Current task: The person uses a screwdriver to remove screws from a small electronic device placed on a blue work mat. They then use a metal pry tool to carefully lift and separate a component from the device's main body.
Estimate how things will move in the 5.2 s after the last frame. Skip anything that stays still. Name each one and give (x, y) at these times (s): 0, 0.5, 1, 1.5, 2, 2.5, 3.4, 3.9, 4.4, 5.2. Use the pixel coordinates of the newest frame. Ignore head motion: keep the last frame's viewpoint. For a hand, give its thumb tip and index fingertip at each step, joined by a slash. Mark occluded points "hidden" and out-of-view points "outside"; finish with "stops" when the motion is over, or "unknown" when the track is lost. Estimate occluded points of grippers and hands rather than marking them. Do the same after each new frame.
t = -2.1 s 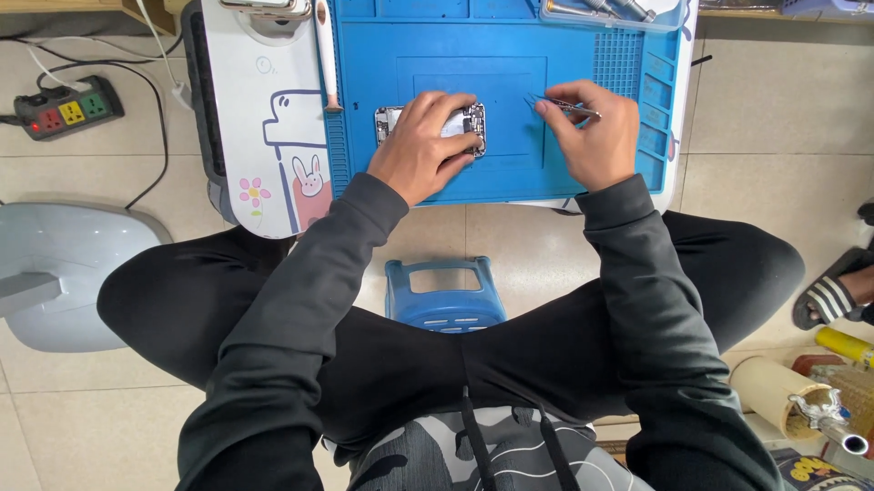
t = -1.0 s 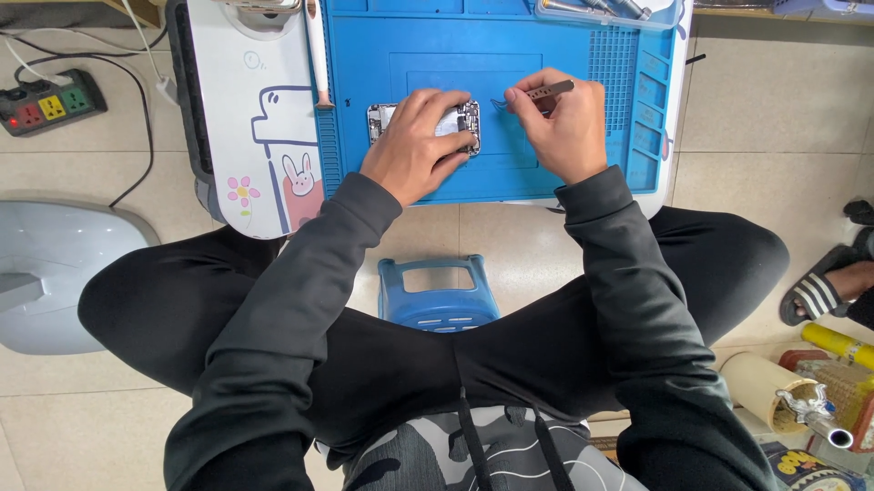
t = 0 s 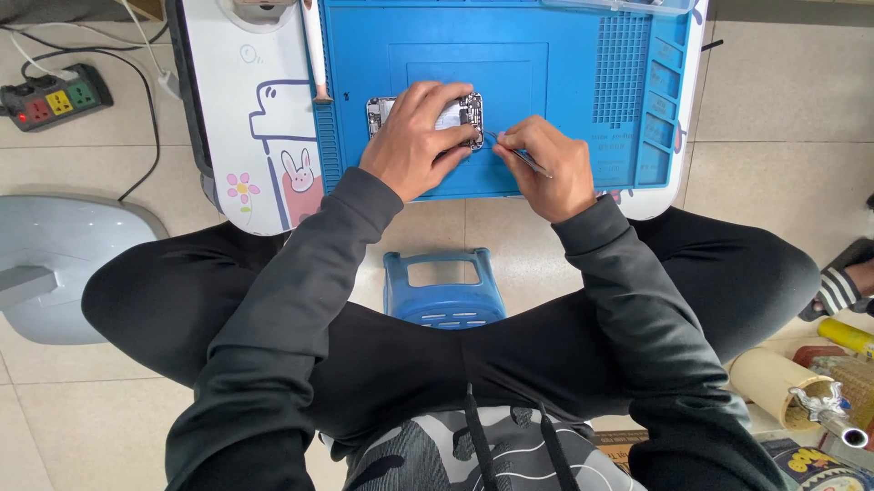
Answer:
curved metal tweezers: (520, 154) (516, 161) (513, 164) (523, 153) (514, 155) (519, 151) (569, 102) (546, 96) (509, 98) (508, 93)
left hand: (471, 145)/(469, 134) (470, 144)/(469, 134) (472, 144)/(470, 133) (471, 145)/(469, 132) (472, 144)/(469, 134) (471, 145)/(469, 134) (474, 131)/(482, 71) (448, 101)/(451, 65) stops
right hand: (499, 147)/(507, 148) (496, 154)/(502, 152) (492, 157)/(499, 154) (502, 146)/(506, 147) (495, 150)/(497, 145) (499, 147)/(500, 142) (546, 96)/(540, 96) (522, 94)/(523, 98) (488, 93)/(492, 103) (485, 86)/(489, 98)

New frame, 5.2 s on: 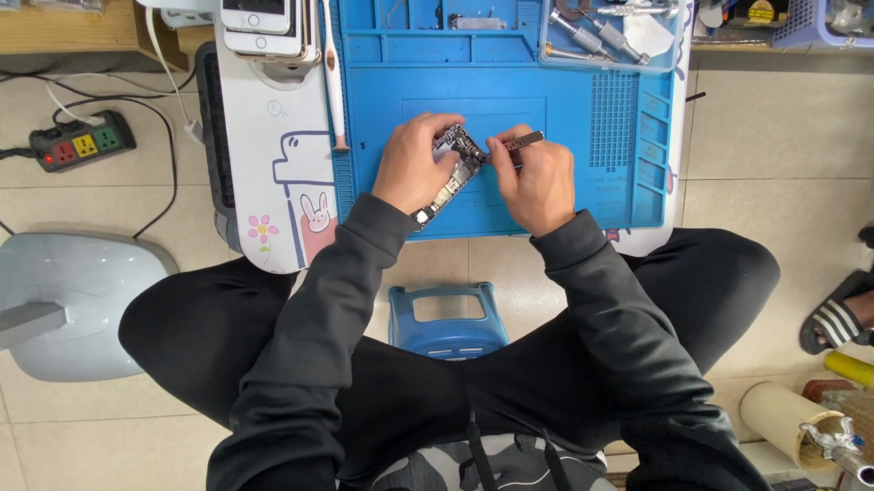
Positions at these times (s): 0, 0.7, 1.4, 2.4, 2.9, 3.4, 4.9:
opened smartphone body: (441, 175) (440, 174) (476, 193) (477, 192) (474, 186) (472, 190) (483, 185)
curved metal tweezers: (513, 145) (545, 143) (545, 166) (547, 164) (547, 166) (545, 168) (528, 162)
left hand: (453, 152)/(461, 121) (457, 153)/(456, 96) (482, 164)/(476, 128) (481, 168)/(473, 121) (479, 166)/(477, 146) (473, 171)/(465, 146) (478, 169)/(474, 145)
right hand: (492, 139)/(495, 149) (527, 140)/(527, 146) (516, 159)/(518, 150) (518, 155)/(515, 146) (514, 159)/(517, 147) (512, 163)/(514, 151) (494, 170)/(507, 144)

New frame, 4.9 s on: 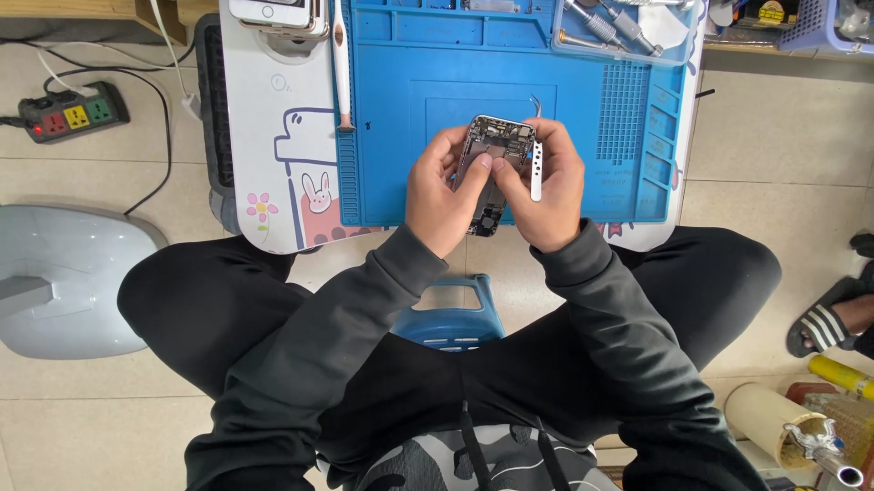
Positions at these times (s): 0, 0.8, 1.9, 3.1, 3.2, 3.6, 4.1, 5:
curved metal tweezers: (537, 150) (541, 153) (544, 152) (568, 159) (569, 161) (575, 164) (574, 161) (562, 165)
left hand: (486, 155)/(483, 130) (492, 159)/(491, 132) (493, 148)/(492, 124) (505, 155)/(503, 130) (505, 156)/(504, 132) (510, 160)/(507, 137) (506, 159)/(505, 135) (501, 176)/(492, 138)
right hand: (502, 157)/(517, 130) (505, 152)/(520, 127) (510, 151)/(524, 126) (537, 145)/(528, 143) (538, 147)/(529, 146) (543, 156)/(535, 153) (541, 154)/(536, 147) (527, 156)/(521, 149)

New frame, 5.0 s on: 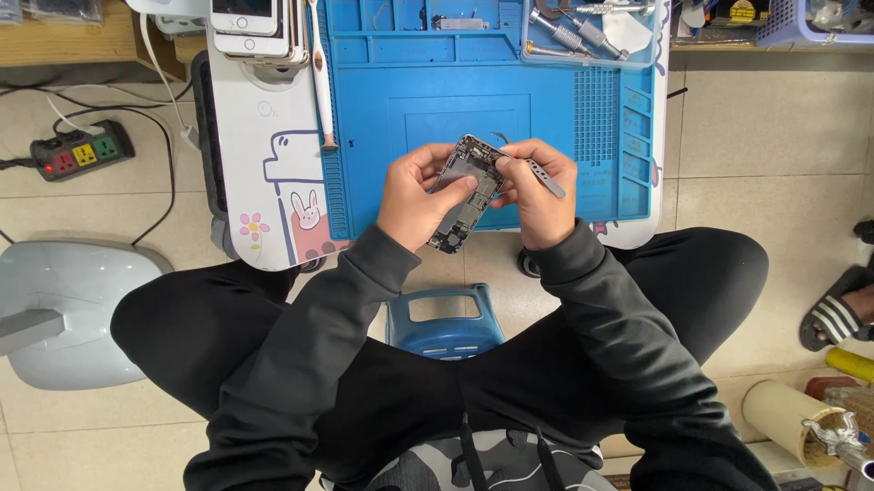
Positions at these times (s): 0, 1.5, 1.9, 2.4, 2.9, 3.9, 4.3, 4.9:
opened smartphone body: (459, 192) (438, 169) (435, 165) (434, 167) (434, 167) (435, 148) stops
curved metal tweezers: (535, 168) (596, 143) (591, 151) (546, 146) (534, 145) (529, 171) (542, 158) (555, 148)
left hand: (478, 182)/(467, 146) (454, 186)/(473, 164) (452, 191)/(468, 170) (452, 189)/(471, 170) (450, 190)/(470, 174) (448, 177)/(466, 167) (448, 177)/(467, 166) (476, 186)/(472, 123)
right hand: (501, 162)/(496, 156) (579, 136)/(574, 113) (578, 144)/(573, 134) (521, 142)/(520, 138) (516, 141)/(515, 139) (505, 170)/(498, 163) (520, 156)/(514, 150) (532, 145)/(527, 140)

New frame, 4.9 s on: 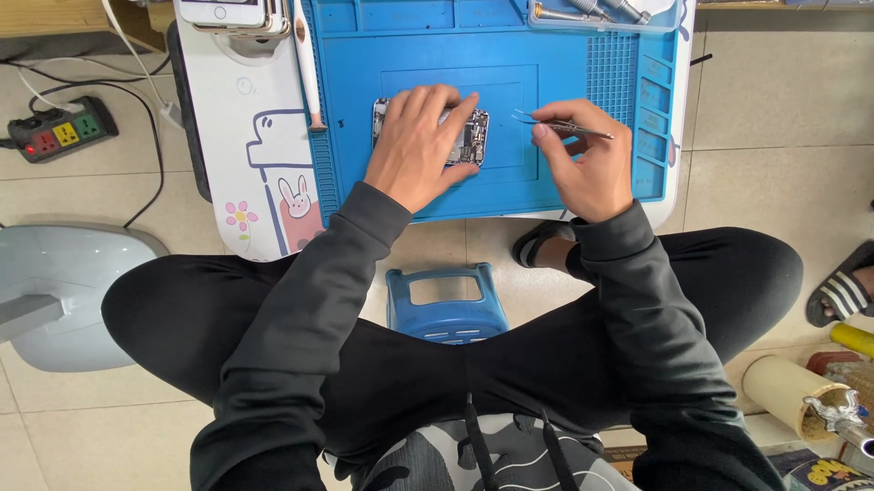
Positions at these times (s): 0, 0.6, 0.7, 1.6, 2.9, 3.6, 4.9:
curved metal tweezers: (565, 127) (511, 159) (505, 163) (491, 158) (480, 151) (525, 142) (543, 146)
left hand: (477, 167)/(473, 98) (471, 167)/(462, 106) (472, 167)/(463, 105) (472, 167)/(462, 108) (471, 149)/(462, 113) stops
right hand: (539, 124)/(534, 117) (509, 163)/(508, 125) (500, 165)/(491, 147) (501, 160)/(488, 151) (507, 149)/(480, 148) (524, 146)/(517, 122) (518, 138)/(518, 133)

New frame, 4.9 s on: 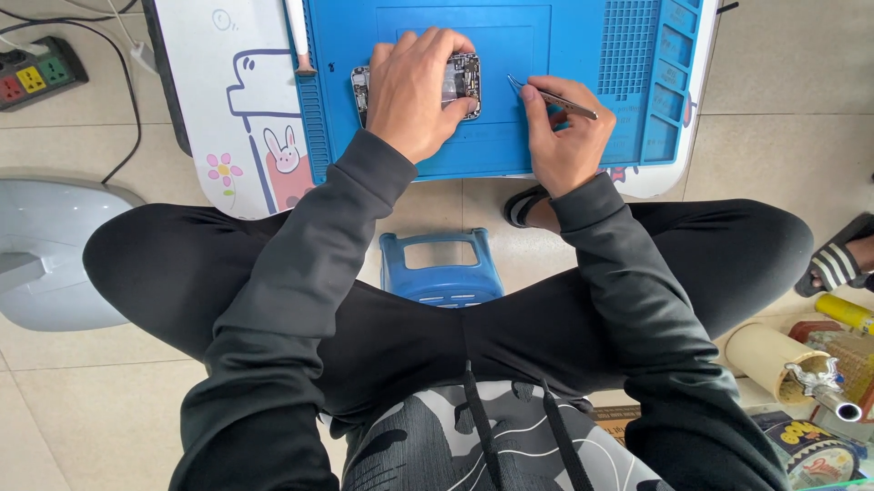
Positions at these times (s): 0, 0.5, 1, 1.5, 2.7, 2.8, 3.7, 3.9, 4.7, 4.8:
curved metal tweezers: (554, 98) (555, 98) (527, 121) (517, 144) (516, 145) (518, 144) (505, 147) stops
right hand: (528, 88)/(528, 83) (528, 88)/(527, 83) (508, 113)/(505, 105) (496, 126)/(491, 117) (494, 128)/(492, 118) (495, 127)/(492, 118) (507, 129)/(488, 114) (505, 130)/(486, 116) stops

